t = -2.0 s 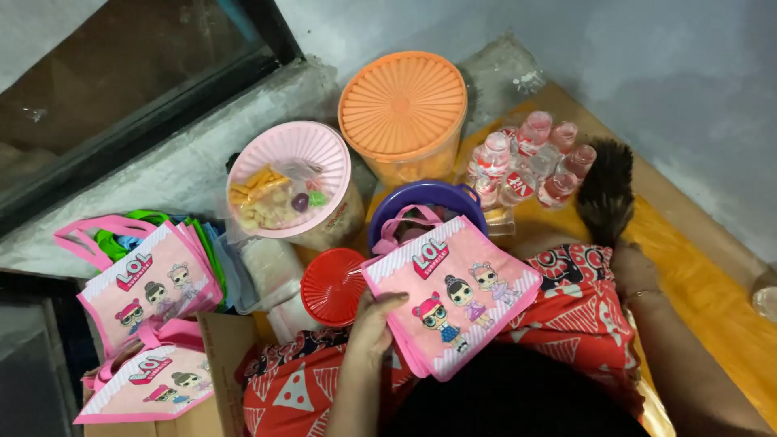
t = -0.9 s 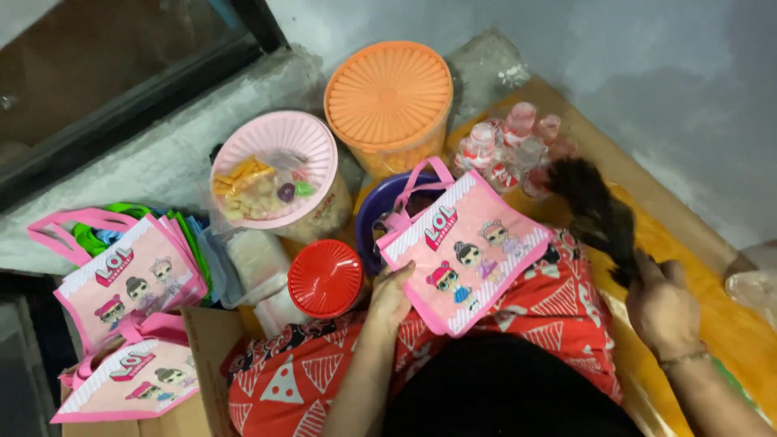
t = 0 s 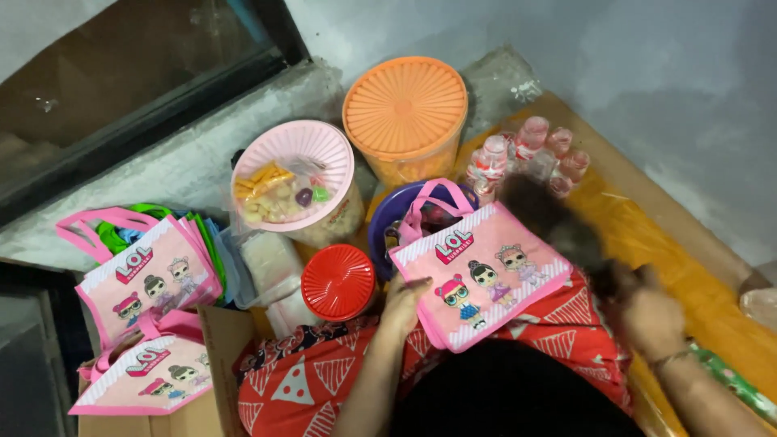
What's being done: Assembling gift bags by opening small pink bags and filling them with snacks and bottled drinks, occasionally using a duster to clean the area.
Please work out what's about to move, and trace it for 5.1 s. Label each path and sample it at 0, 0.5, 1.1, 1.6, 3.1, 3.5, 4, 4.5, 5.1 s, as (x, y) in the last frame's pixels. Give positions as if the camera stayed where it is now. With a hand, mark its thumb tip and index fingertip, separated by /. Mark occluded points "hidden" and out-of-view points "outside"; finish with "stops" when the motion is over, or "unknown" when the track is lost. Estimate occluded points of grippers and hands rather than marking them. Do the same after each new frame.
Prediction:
pink LOL gift bag: (480, 274) (470, 272) (464, 287) (480, 270) (482, 284) (493, 270) (493, 268) (461, 267) (434, 257)
dark feather duster: (568, 237) (570, 236) (437, 211) (546, 184) (527, 247) (485, 318) (461, 316) (649, 199) (614, 241)
left hand: (435, 280)/(428, 267) (438, 283)/(417, 254) (416, 276)/(466, 276) (441, 281)/(441, 270) (448, 308)/(447, 287) (429, 282)/(452, 275) (448, 319)/(447, 290) (409, 279)/(416, 273) (439, 305)/(423, 298)
right hand: (594, 299)/(610, 273) (605, 296)/(608, 262) (514, 279)/(496, 246) (583, 232)/(593, 225) (577, 291)/(573, 269) (553, 350)/(535, 326) (534, 337)/(512, 314) (659, 256)/(662, 241) (532, 245)/(502, 267)

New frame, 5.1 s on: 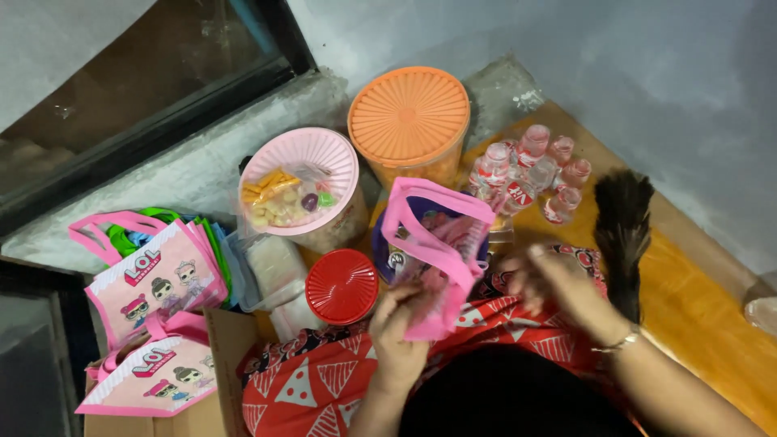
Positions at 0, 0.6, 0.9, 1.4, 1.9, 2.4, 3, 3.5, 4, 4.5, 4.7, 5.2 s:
pink LOL gift bag: (437, 259) (436, 303) (412, 290) (403, 291) (401, 255) (426, 284) (426, 296) (399, 301) (455, 282) (458, 284) (449, 284) (444, 291)
left hand: (441, 306)/(426, 299) (414, 402)/(435, 309) (439, 339)/(440, 311) (406, 332)/(417, 322) (329, 329)/(328, 312) (382, 321)/(381, 330) (275, 331)/(308, 321) (237, 374)/(219, 369) (334, 340)/(332, 269) (487, 303)/(477, 280) (517, 306)/(481, 277) (468, 312)/(468, 305)
right hand: (533, 248)/(504, 270) (444, 286)/(463, 298) (419, 294)/(405, 287) (428, 322)/(415, 313) (509, 277)/(511, 277) (457, 327)/(449, 292) (474, 328)/(443, 307) (563, 323)/(553, 334) (539, 365)/(510, 318) (500, 340)/(497, 327) (492, 361)/(475, 352) (510, 376)/(477, 365)

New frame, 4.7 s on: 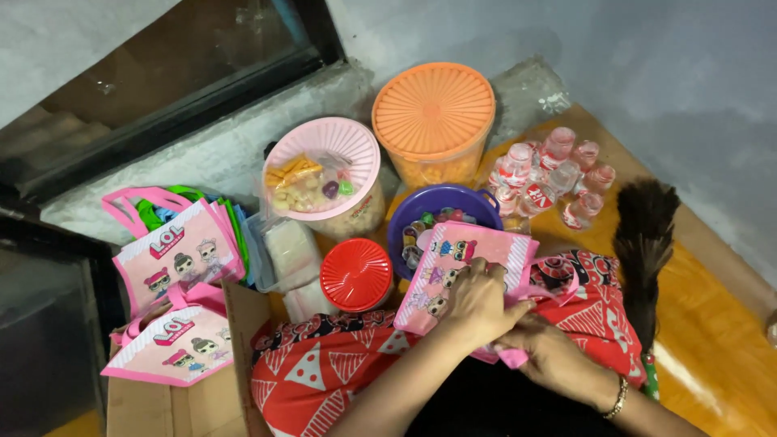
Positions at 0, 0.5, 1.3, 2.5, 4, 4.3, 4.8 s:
pink LOL gift bag: (464, 277) (457, 284) (458, 280) (427, 299) (456, 180) (439, 121) (425, 127)
dark feather duster: (645, 249) (645, 249) (645, 249) (641, 247) hidden (502, 226) (418, 229)
left hand: (531, 304)/(496, 272) (480, 307)/(480, 301) (498, 327)/(482, 308) (372, 295)/(377, 294) (436, 335)/(450, 320) (371, 305)/(378, 297) (163, 331)/(221, 250)
right hand: (501, 355)/(486, 346) (518, 374)/(486, 359) (541, 338)/(534, 317) (626, 310)/(663, 310) (489, 309)/(484, 285) (504, 274)/(504, 285) (498, 298)/(492, 279)

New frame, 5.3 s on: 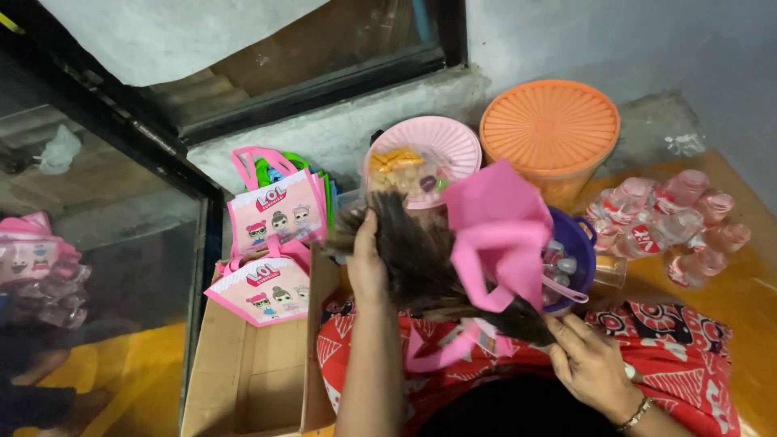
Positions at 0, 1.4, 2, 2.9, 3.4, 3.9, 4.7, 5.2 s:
pink LOL gift bag: (498, 237) (454, 197) (445, 202) (492, 224) (421, 269) (289, 237) (341, 249) (366, 333)
dark feather duster: (437, 279) (507, 306) (543, 289) hidden hidden (482, 299) (515, 188) (421, 282)
left hand: (371, 215)/(366, 199) (398, 207)/(406, 183) (489, 250)/(510, 217) (568, 346)/(556, 275) (332, 235)/(324, 226) (220, 259)/(197, 248) (311, 316)/(308, 303) (392, 380)/(392, 383)
right hand: (553, 340)/(546, 316) (613, 392)/(610, 361) (574, 328)/(568, 307) (544, 329)/(536, 327) (513, 333)/(514, 330) (560, 339)/(573, 349) (597, 307)/(591, 298) (532, 354)/(516, 324)

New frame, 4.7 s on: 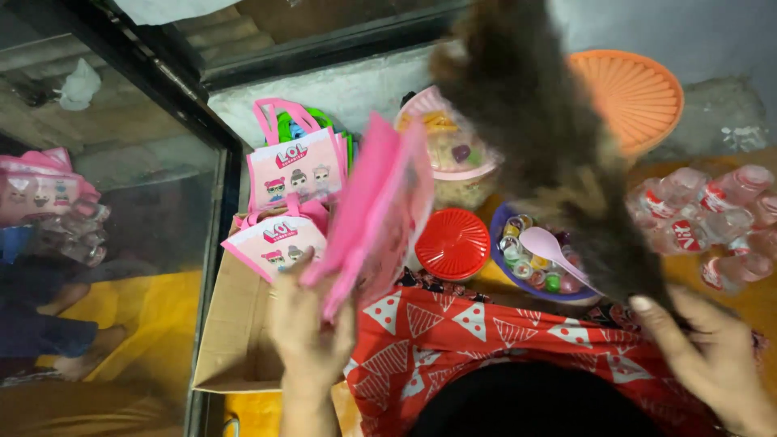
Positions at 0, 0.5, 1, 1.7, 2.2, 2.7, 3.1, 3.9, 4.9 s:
pink LOL gift bag: (376, 218) (385, 306) (389, 313) (391, 295) (394, 303) (393, 310) (392, 298) (407, 334) (403, 334)
dark feather duster: (565, 170) (451, 256) (459, 264) (420, 298) (432, 270) (451, 257) (486, 244) (432, 289) hidden
left hand: (339, 286)/(338, 272) (408, 356)/(408, 359) (397, 373)/(390, 365) (403, 369)/(402, 342) (402, 369)/(408, 340) (418, 372)/(397, 337) (417, 371)/(399, 323) (357, 358)/(361, 339) (470, 365)/(432, 333)
right hand: (641, 306)/(634, 296) (562, 347)/(548, 315) (550, 335)/(539, 313) (527, 319)/(522, 318) (534, 310)/(521, 309) (531, 309)/(524, 306) (564, 308)/(570, 317) (525, 319)/(515, 313) unknown

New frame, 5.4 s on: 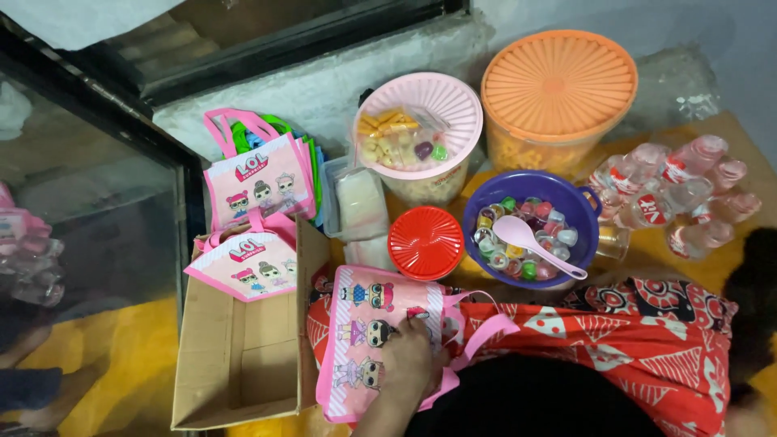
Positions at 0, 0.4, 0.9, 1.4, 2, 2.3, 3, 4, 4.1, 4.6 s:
pink LOL gift bag: (382, 344) (386, 342) (381, 339) (384, 330) (397, 301) (406, 284) (391, 262) (433, 343) (432, 346) (450, 331)
left hand: (450, 354)/(414, 327) (454, 352)/(423, 338) (403, 321)/(419, 324) (359, 318)/(356, 313) (397, 339)/(407, 301) (392, 327)/(401, 328) (343, 325)/(330, 283) (353, 345)/(382, 371) (326, 313)/(364, 305) (308, 301)/(257, 269)

